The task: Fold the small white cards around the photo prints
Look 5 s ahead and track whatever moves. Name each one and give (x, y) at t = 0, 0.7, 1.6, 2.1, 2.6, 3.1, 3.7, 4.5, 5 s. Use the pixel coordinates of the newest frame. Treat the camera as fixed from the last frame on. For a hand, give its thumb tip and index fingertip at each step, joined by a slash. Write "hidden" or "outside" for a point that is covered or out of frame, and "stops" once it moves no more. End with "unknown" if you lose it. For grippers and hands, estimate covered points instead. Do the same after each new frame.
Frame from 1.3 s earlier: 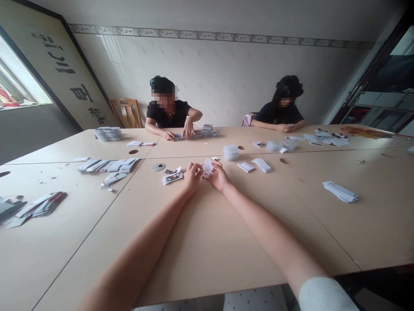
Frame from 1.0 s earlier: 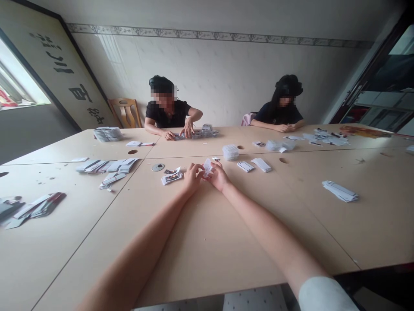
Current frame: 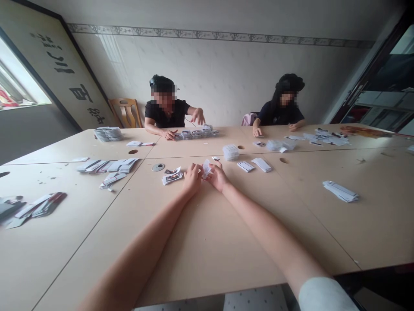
right hand: (210, 165)/(214, 160) (213, 163)/(214, 161) (211, 164)/(212, 160) (212, 164)/(212, 161) (212, 163)/(212, 162) (212, 164)/(212, 161) (215, 162)/(211, 162) (219, 162)/(212, 161) (216, 164)/(212, 162)

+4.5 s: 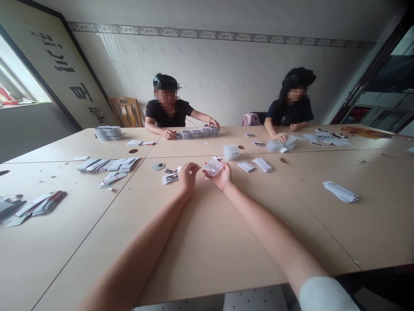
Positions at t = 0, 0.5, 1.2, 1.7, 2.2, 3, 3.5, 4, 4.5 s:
clear plastic tray: (213, 168) (213, 168) (211, 169) (210, 169) (210, 168) (208, 169) (209, 171) (205, 167) (206, 168)
left hand: (198, 166)/(198, 169) (199, 167)/(200, 170) (203, 170)/(201, 170) (200, 168)/(199, 169) (202, 170)/(202, 169) (199, 169)/(201, 170) (210, 176)/(204, 164) (206, 173)/(200, 160) (209, 172)/(204, 160)
right hand: (220, 162)/(213, 161) (217, 164)/(213, 161) (216, 163)/(212, 161) (214, 163)/(210, 162) (213, 164)/(213, 161) (210, 167)/(212, 159) stops

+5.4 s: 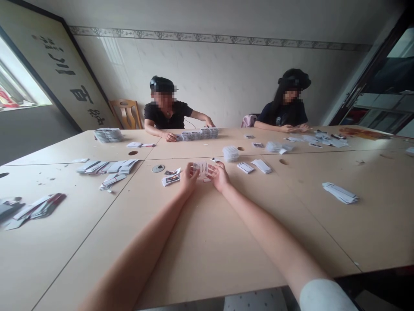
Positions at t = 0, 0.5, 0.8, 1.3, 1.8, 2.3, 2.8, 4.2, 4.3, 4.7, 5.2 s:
small dark item with white tip: (214, 160) (211, 165) (207, 168) (204, 170) (203, 171) (204, 171) (205, 171) (215, 162) (218, 162) (216, 164) (214, 165)
left hand: (199, 170)/(197, 168) (196, 170)/(192, 163) (198, 170)/(198, 166) (201, 168)/(200, 172) (201, 168)/(200, 172) (202, 169)/(201, 172) (203, 169)/(202, 173) (201, 168)/(201, 175) (201, 169)/(201, 176) stops
right hand: (214, 165)/(216, 162) (213, 164)/(214, 168) (207, 168)/(211, 172) (203, 173)/(206, 174) (207, 170)/(208, 173) (208, 170)/(210, 173) (208, 169)/(211, 167) (214, 166)/(216, 163) (214, 167)/(213, 165) (209, 167)/(210, 168) (210, 168)/(210, 169)

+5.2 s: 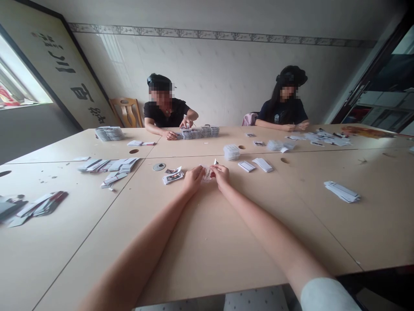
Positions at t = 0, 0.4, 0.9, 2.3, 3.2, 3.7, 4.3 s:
clear plastic tray: (207, 173) (207, 173) (203, 171) (198, 168) (202, 170) stops
small dark item with white tip: (215, 163) (216, 163) (216, 163) (204, 171) (206, 170) stops
right hand: (211, 166)/(211, 167) (214, 166)/(211, 167) (213, 164)/(212, 167) (199, 175)/(200, 178) (207, 168)/(208, 168) (209, 166)/(209, 167) (211, 165)/(210, 167)

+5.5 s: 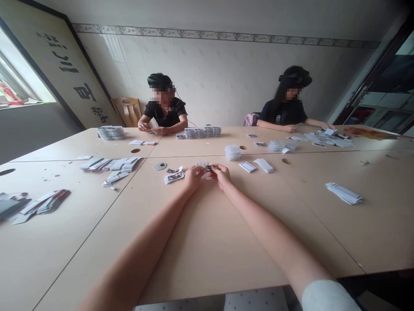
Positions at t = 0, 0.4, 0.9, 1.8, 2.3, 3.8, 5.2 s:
left hand: (204, 170)/(205, 172) (205, 170)/(205, 171) (206, 170)/(206, 172) (202, 168)/(201, 163) (205, 168)/(204, 166) (204, 167)/(206, 167) (207, 170)/(206, 169)

